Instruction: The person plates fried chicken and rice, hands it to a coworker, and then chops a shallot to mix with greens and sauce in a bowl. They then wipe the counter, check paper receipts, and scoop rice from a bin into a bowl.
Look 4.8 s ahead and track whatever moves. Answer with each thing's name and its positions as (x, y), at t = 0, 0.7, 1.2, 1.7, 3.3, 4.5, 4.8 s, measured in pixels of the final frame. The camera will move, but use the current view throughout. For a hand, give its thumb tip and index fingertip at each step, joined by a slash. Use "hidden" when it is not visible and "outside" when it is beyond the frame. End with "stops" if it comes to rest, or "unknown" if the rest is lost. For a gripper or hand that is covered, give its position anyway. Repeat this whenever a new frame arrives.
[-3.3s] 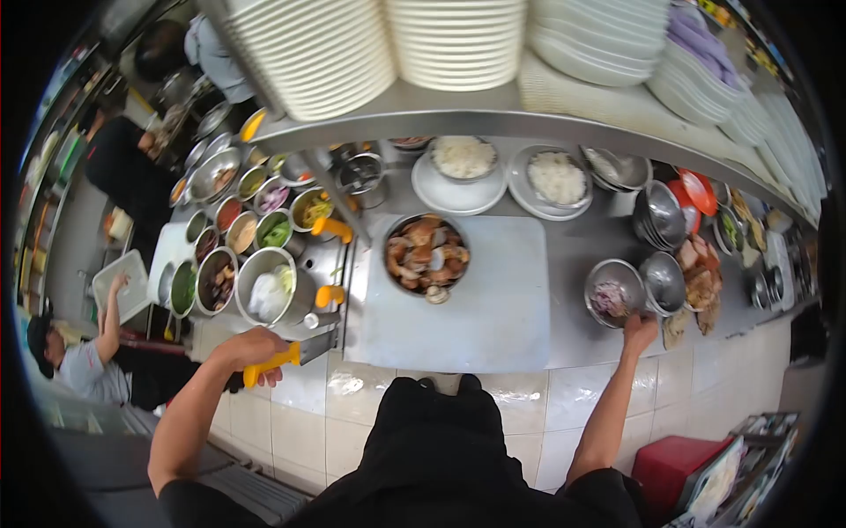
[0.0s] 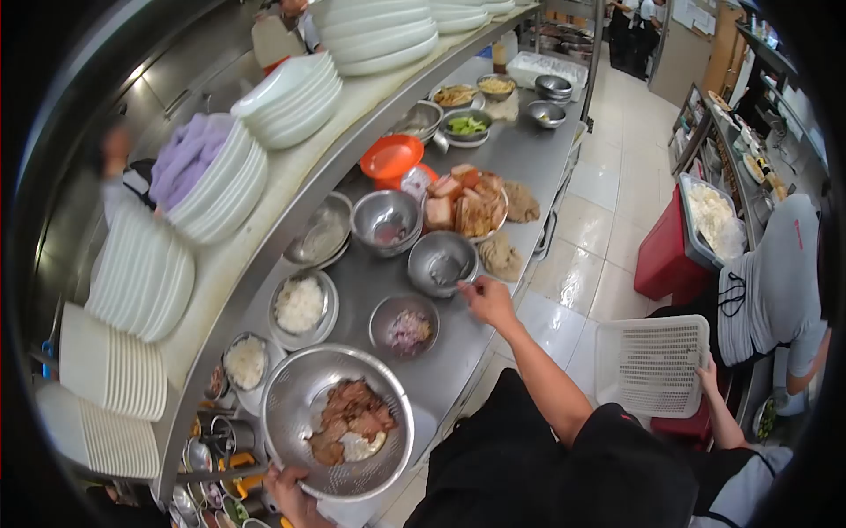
large steel colander: (337, 422) (441, 159) (486, 93) (507, 83) hidden hidden hidden
fried meat pieces: (350, 420) (448, 161) (481, 93) (515, 134) hidden (464, 228) (511, 157)
small steel bowl with garnish and meat: (546, 115) (546, 115) (527, 123) (518, 125) hidden (420, 230) (501, 125)
left hand: (302, 475)/(289, 462) (418, 175)/(412, 177) (464, 102)/(465, 101) (491, 101)/(492, 103) unknown
right hand: (463, 282)/(476, 290) (551, 116)/(568, 122) (542, 128)/(545, 132) (535, 133)/(538, 137) unknown

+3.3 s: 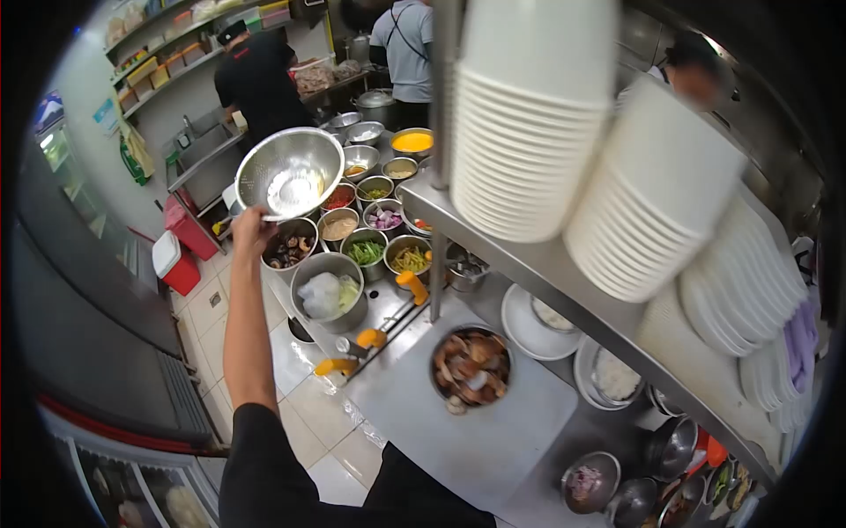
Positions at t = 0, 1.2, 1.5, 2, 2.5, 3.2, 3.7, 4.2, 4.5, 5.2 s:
fried meat pieces: hidden (659, 526) outside outside outside hidden hidden hidden hidden hidden
small steel bowl with garnish and meat: hidden (667, 527) outside outside outside (701, 512) stops
steel bowl of sliced green vegetables: (720, 480) (720, 480) (720, 480) (720, 484) (715, 502) stops

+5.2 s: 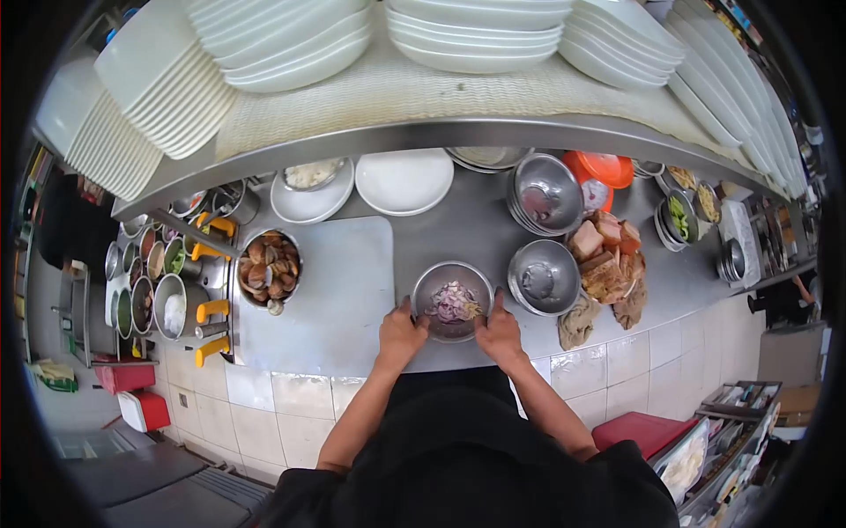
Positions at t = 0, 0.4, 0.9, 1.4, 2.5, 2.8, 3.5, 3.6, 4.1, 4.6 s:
steel bowl with chopped shallot: (452, 301) (441, 306) (382, 318) (499, 412) (542, 364) (574, 374) (746, 349) (763, 348) (797, 326) (810, 286)
empty steel bowl: hidden (486, 300) (527, 288) (551, 281) (551, 281) (551, 281) (551, 281) (551, 281) hidden hidden
handful of chopped greens: hidden hidden hidden hidden hidden (583, 375) (738, 350) (755, 351) (789, 328) (803, 288)
left hand: (420, 315)/(411, 307) (397, 311)/(393, 306) (350, 321)/(358, 299) (485, 398)/(496, 392) (527, 360)/(534, 353) (559, 369)/(565, 361) (736, 341)/(738, 336) (753, 339)/(754, 335) (800, 284)/(796, 283) (801, 232)/(800, 225)
right hand: (479, 314)/(500, 288) (491, 316)/(512, 297) (554, 314)/(551, 318) (575, 365)/(579, 363) (569, 306)/(570, 300) (584, 379)/(592, 364) (752, 363)/(756, 355) (769, 360)/(773, 356) (796, 337)/(794, 337) (811, 296)/(809, 295)

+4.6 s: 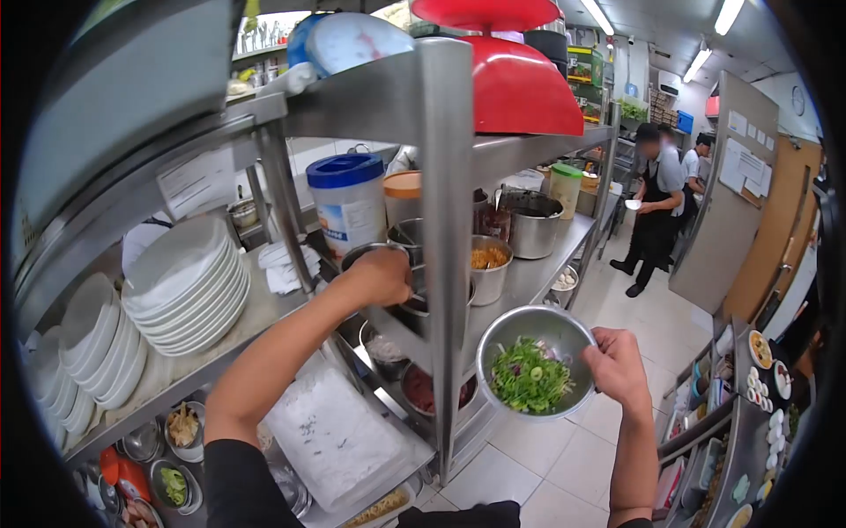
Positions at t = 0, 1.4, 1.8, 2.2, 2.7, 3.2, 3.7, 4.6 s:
steel bowl with chopped shallot: (537, 362) (540, 291) (519, 315) (546, 295) (498, 263) (513, 252) (522, 246) (522, 248)
handful of chopped greens: (530, 376) (539, 303) (522, 322) (547, 306) (501, 274) (513, 263) (521, 258) (518, 258)
small metal spoon: hidden hidden (431, 302) (429, 289) (462, 248) (438, 276) (417, 302) (417, 302)
left hand: (407, 289)/(406, 274) (403, 279)/(400, 284) (418, 287)/(414, 295) (400, 283)/(401, 286) (437, 241)/(430, 243) (379, 279)/(374, 286) (391, 262)/(385, 261) (363, 272)/(363, 275)
right hand: (589, 348)/(583, 350) (572, 256)/(569, 260) (554, 280)/(556, 284) (576, 259)/(571, 262) (530, 223)/(536, 230) (544, 218)/(546, 224) (551, 212)/(553, 218) (549, 210)/(552, 216)

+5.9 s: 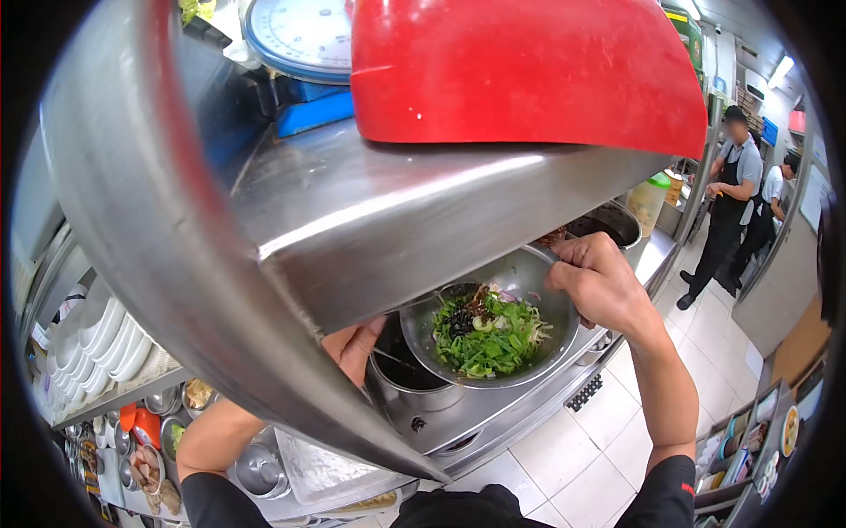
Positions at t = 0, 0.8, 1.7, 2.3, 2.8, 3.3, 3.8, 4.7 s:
steel bowl with chopped shallot: (489, 317) (671, 317) (679, 295) (675, 274) (666, 274) (660, 273) (627, 358) outside
handful of chopped greens: (488, 337) (663, 333) (679, 308) (673, 288) (668, 288) (662, 286) (620, 373) outside
small metal sauce spoon: (426, 300) (362, 299) (362, 299) (362, 299) (362, 299) hidden hidden hidden
long metal spoon: hidden (609, 245) (586, 207) (603, 237) (636, 226) (677, 265) hidden hidden
left hand: (370, 315)/(374, 304) (280, 518)/(287, 494) (595, 205)/(589, 213) (580, 222)/(581, 227) (615, 219)/(613, 221) (679, 290)/(667, 284) (622, 324)/(582, 320) outside
right hand: (560, 274)/(562, 290) (704, 298)/(701, 304) (701, 274)/(699, 279) (697, 254)/(696, 264) (688, 252)/(692, 262) (685, 252)/(684, 260) (653, 329)/(648, 316) outside

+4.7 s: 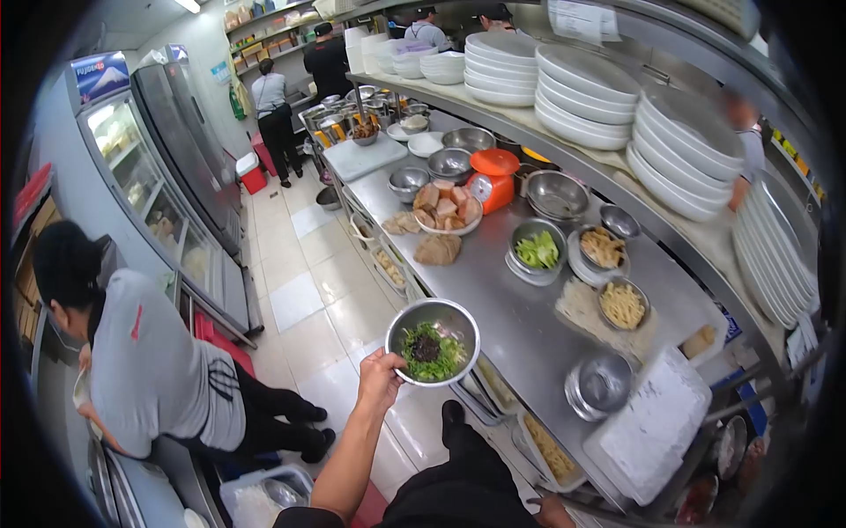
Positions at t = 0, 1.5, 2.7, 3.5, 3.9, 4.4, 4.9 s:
steel bowl with chopped shallot: (432, 342) (379, 144) stops
handful of chopped greens: (431, 352) (377, 143) (377, 143) hidden hidden hidden hidden
brown cloth: (438, 249) (438, 249) (573, 321) (606, 315) (618, 312) (507, 295) (481, 254)
tan ragged cloth: (400, 223) (400, 223) (407, 228) (407, 244) (413, 242) stops
left hand: (402, 358)/(400, 350) (369, 154)/(376, 164) (409, 228)/(407, 221) (415, 236)/(411, 235) stops
right hand: (531, 505)/(533, 496) (371, 335)/(352, 347) (583, 319)/(594, 320) (657, 282)/(662, 288) (617, 300)/(624, 293) (496, 295)/(501, 284) (495, 251)/(498, 241)

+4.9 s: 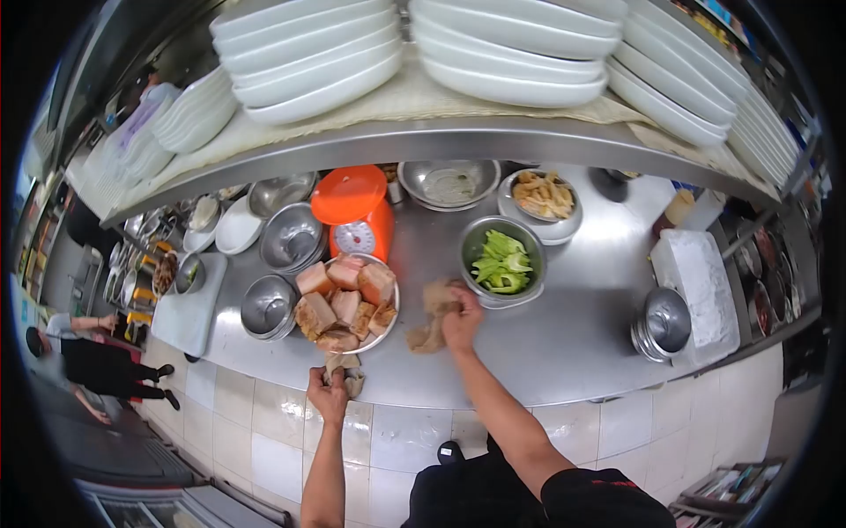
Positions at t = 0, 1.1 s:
brown cloth: (434, 317) (487, 375)
tan ragged cloth: (344, 372) (396, 380)
left hand: (337, 366)/(332, 369) (397, 381)/(388, 384)
right hand: (450, 303)/(444, 290) (501, 373)/(501, 372)

